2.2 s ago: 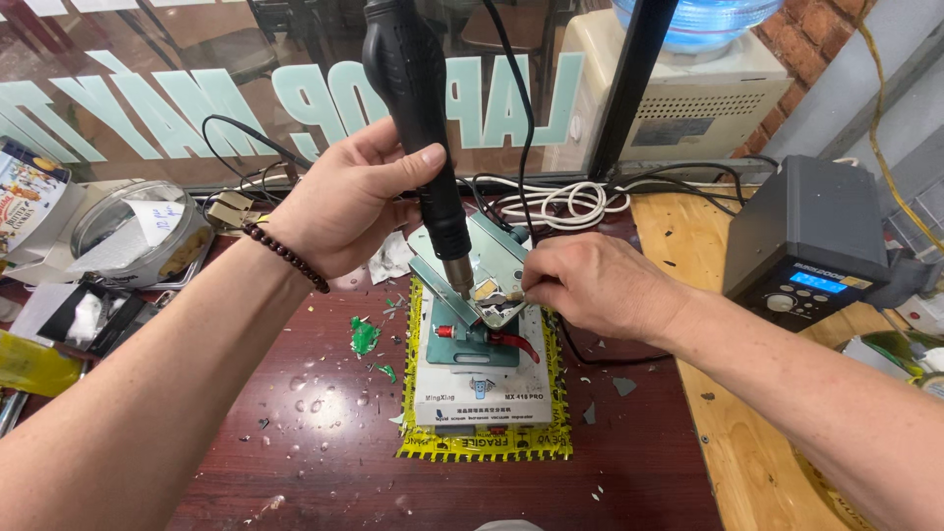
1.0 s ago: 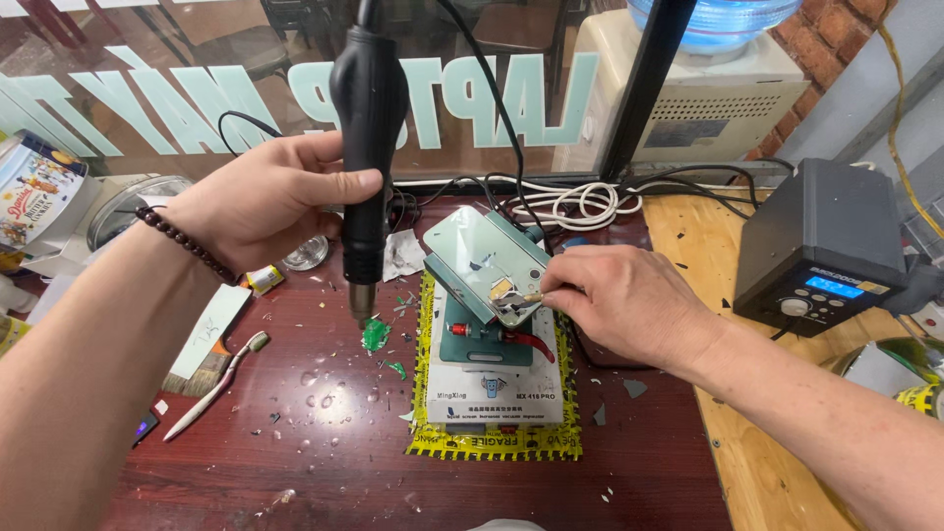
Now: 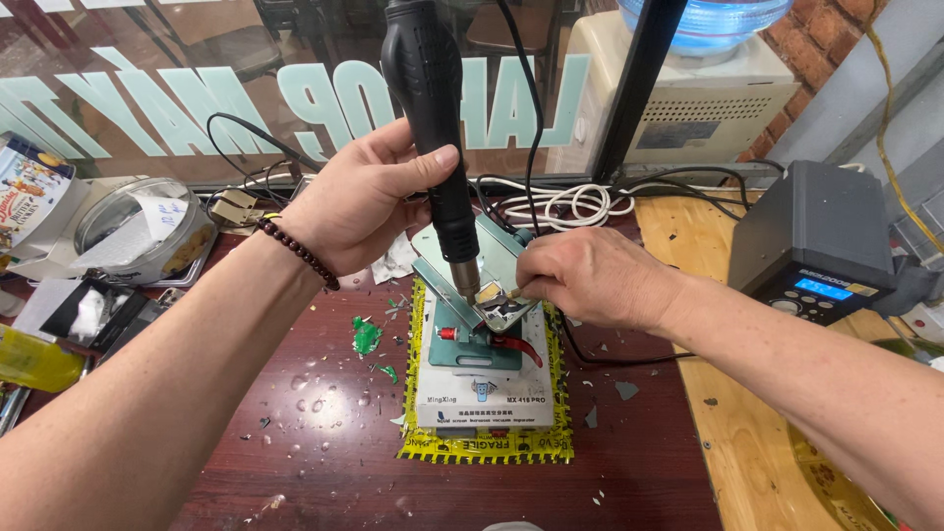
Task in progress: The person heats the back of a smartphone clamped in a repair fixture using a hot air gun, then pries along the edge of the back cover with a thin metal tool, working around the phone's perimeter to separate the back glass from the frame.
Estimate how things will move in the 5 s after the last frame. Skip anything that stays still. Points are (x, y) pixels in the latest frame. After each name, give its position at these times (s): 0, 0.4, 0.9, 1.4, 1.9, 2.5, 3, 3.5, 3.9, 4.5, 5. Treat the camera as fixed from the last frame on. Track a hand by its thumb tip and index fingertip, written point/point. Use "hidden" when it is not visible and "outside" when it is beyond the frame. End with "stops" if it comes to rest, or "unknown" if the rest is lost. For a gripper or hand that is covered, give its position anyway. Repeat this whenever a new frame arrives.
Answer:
black hot air gun: (437, 142) (439, 144) (369, 167) (335, 141) (405, 135) (423, 137) (432, 140) (431, 142) (327, 201) (389, 132) (433, 134)
thin metal pry knife: (512, 295) (511, 298) (505, 287) (514, 320) (510, 321) (508, 319) (510, 312) (507, 317) (508, 305) (520, 294) (517, 287)
left hand: (449, 151)/(461, 144) (449, 152)/(461, 147) (377, 175)/(392, 164) (342, 145)/(355, 139) (415, 145)/(430, 129) (434, 148)/(449, 142) (442, 150)/(454, 142) (442, 151)/(454, 144) (335, 211)/(349, 205) (397, 132)/(407, 120) (446, 141)/(456, 137)
right hand: (531, 292)/(528, 283) (530, 298)/(534, 293) (526, 289)/(529, 282) (525, 329)/(519, 317) (520, 329)/(516, 326) (523, 330)/(517, 327) (531, 327)/(526, 324) (519, 328)/(524, 330) (525, 312)/(514, 301) (538, 294)/(534, 290) (537, 291)/(529, 284)

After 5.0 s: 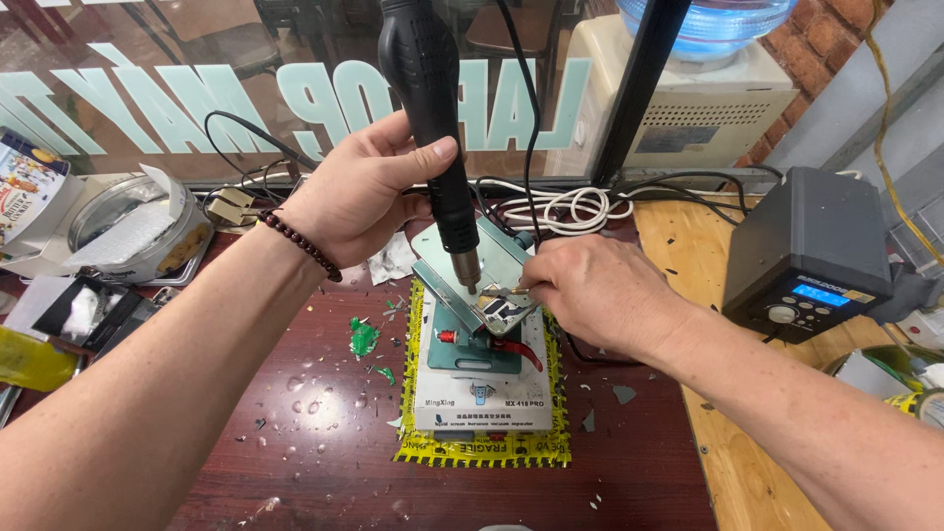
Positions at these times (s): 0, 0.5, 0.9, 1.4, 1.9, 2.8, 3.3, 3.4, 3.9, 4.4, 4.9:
black hot air gun: (435, 136) (438, 135) (436, 134) (439, 136) (439, 136) (310, 214) (412, 124) (428, 127) (435, 133) (430, 136) (419, 132)
left hand: (448, 143)/(457, 139) (450, 144)/(459, 136) (448, 142)/(460, 136) (451, 145)/(463, 139) (449, 146)/(461, 138) (324, 203)/(335, 204) (422, 134)/(434, 125) (438, 139)/(450, 133) (448, 146)/(456, 144) (435, 151)/(447, 143) (430, 143)/(443, 136)
right hand: (537, 295)/(528, 287) (537, 306)/(529, 303) (539, 294)/(528, 289) (538, 298)/(532, 293) (535, 297)/(524, 291) (535, 302)/(528, 294) (533, 304)/(527, 309) (537, 302)/(526, 307) (532, 298)/(523, 297) (527, 313)/(524, 310) (534, 305)/(530, 313)

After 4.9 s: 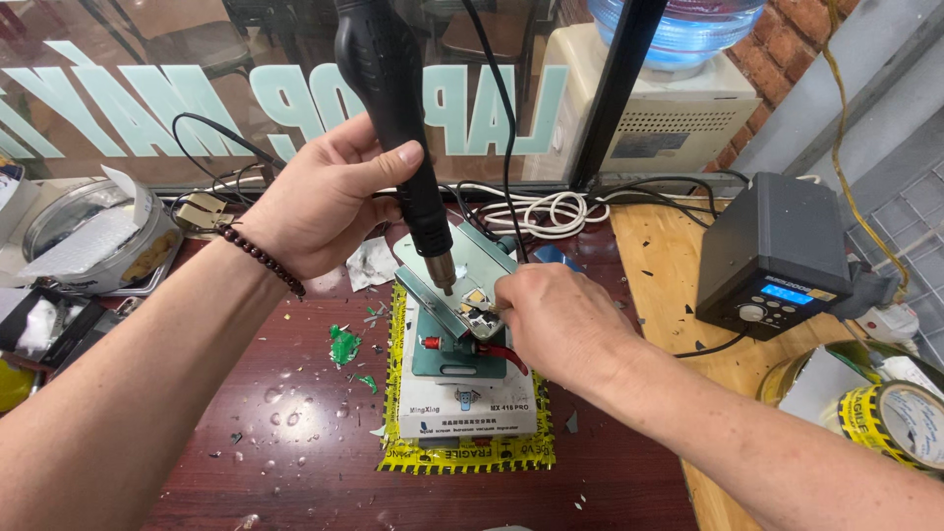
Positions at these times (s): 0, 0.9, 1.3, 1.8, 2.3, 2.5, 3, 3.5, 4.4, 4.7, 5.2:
black hot air gun: (401, 139) (414, 142) (412, 142) (390, 135) (416, 139) (412, 141) (415, 140) (230, 273) (373, 145) (387, 150) (318, 187)
thin metal pry knife: (490, 308) (487, 307) (493, 307) (491, 296) (492, 304) (491, 299) (490, 304) (500, 309) (484, 289) (482, 293) (491, 304)
left hand: (413, 150)/(425, 142) (424, 152)/(434, 148) (422, 152)/(434, 146) (400, 148)/(413, 142) (426, 153)/(436, 149) (423, 151)/(430, 148) (428, 150)/(436, 147) (252, 259)/(262, 258) (380, 150)/(393, 142) (396, 154)/(410, 152) (326, 175)/(340, 180)
right hand: (518, 310)/(514, 318) (512, 310)/(511, 314) (511, 312)/(506, 309) (513, 299)/(511, 296) (512, 304)/(509, 301) (510, 300)/(505, 297) (502, 310)/(500, 307) (513, 315)/(528, 305) (502, 287)/(508, 276) (498, 294)/(510, 281) (508, 320)/(497, 302)

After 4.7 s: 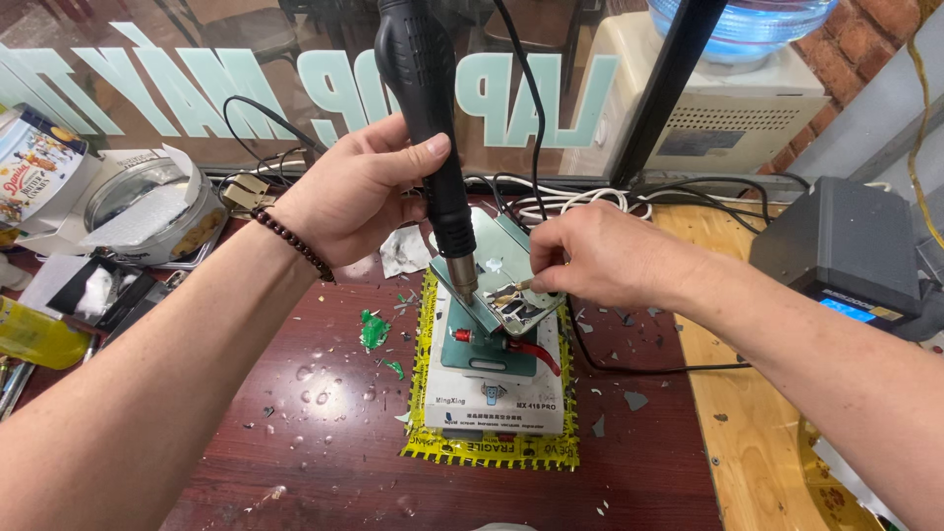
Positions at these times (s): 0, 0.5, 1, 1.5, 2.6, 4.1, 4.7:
black hot air gun: (431, 137) (360, 173) (414, 124) (438, 127) (441, 135) (421, 145) (419, 121)
thin metal pry knife: (516, 288) (525, 299) (525, 327) (514, 323) (511, 319) (544, 276) (518, 302)
left hand: (440, 142)/(454, 141) (369, 160)/(382, 166) (423, 129)/(436, 119) (446, 134)/(459, 130) (452, 142)/(465, 140) (426, 142)/(439, 135) (423, 124)/(440, 109)
right hand: (533, 290)/(546, 278) (543, 317)/(531, 298) (544, 341)/(533, 324) (536, 339)/(526, 334) (533, 332)/(521, 328) (544, 288)/(540, 285) (548, 310)/(531, 302)

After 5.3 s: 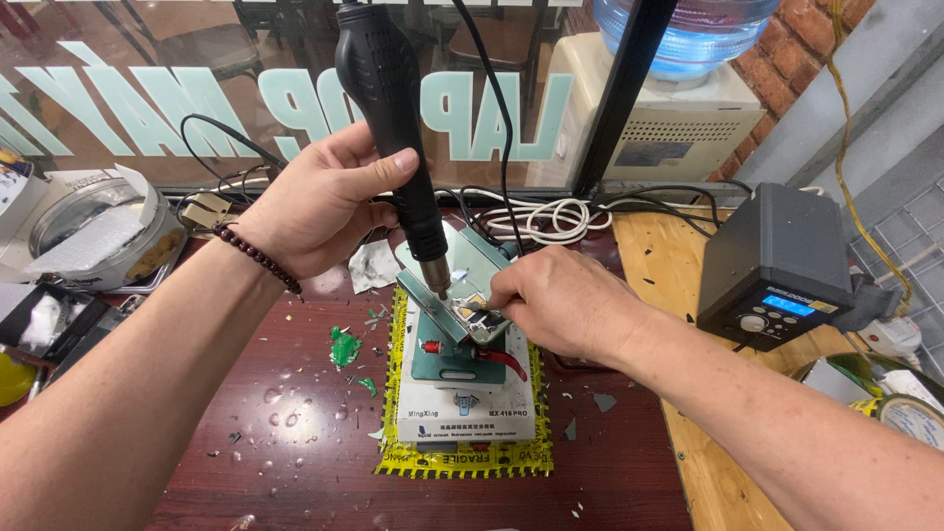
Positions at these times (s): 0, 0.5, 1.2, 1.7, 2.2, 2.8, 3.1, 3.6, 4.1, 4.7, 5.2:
black hot air gun: (400, 143) (398, 147) (397, 147) (353, 165) (342, 147) (387, 142) (389, 146) (392, 149) (330, 176) (383, 151) (394, 152)
thin metal pry knife: (481, 307) (481, 310) (481, 310) (483, 307) (491, 305) (479, 304) (475, 302) (475, 306) (496, 312) (477, 331) (477, 333)
left hand: (409, 156)/(422, 153) (407, 162)/(422, 154) (405, 160)/(423, 150) (361, 177)/(378, 161) (353, 153)/(370, 134) (394, 154)/(408, 149) (399, 155)/(415, 149) (400, 159)/(415, 151) (338, 188)/(356, 178) (392, 161)/(404, 149) (403, 164)/(416, 156)
right hand: (513, 306)/(493, 310) (510, 314)/(498, 316) (502, 316)/(492, 313) (501, 311)/(495, 304) (513, 308)/(503, 304) (505, 304)/(492, 305) (509, 298)/(489, 297) (504, 311)/(492, 304) (510, 322)/(500, 306) (504, 341)/(483, 331) (487, 347)/(479, 338)

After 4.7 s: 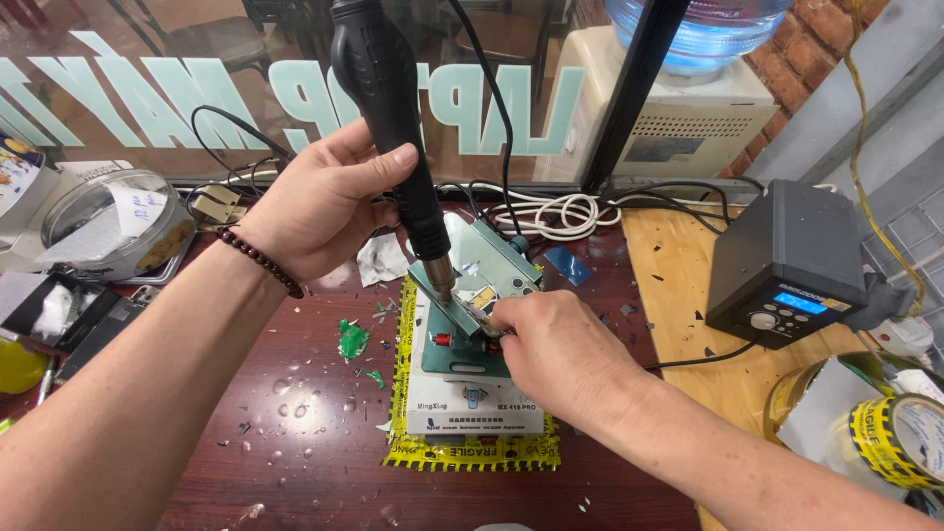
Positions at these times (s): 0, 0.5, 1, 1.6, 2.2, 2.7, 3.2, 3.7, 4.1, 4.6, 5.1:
black hot air gun: (398, 142) (409, 143) (390, 136) (381, 126) (398, 132) (354, 168) (272, 263) (296, 273) (332, 191) (434, 128) (439, 132)
thin metal pry knife: (488, 324) (488, 327) (489, 319) (483, 310) (480, 307) (498, 314) (505, 329) (506, 339) (503, 327) (491, 315) (499, 321)
left hand: (407, 153)/(419, 141) (418, 156)/(431, 148) (399, 145)/(412, 131) (393, 137)/(403, 127) (406, 142)/(422, 135) (359, 178)/(376, 171) (274, 267)/(294, 266) (298, 278)/(327, 271) (333, 192)/(346, 194) (437, 140)/(460, 125) (441, 143)/(459, 139)
right hand: (515, 335)/(495, 324) (499, 340)/(490, 332) (507, 331)/(492, 325) (511, 328)/(493, 319) (514, 320)/(490, 314) (503, 328)/(507, 320) (512, 355)/(509, 330) (515, 361)/(508, 342) (512, 343)/(512, 325) (511, 332)/(506, 320) (514, 339)/(505, 335)

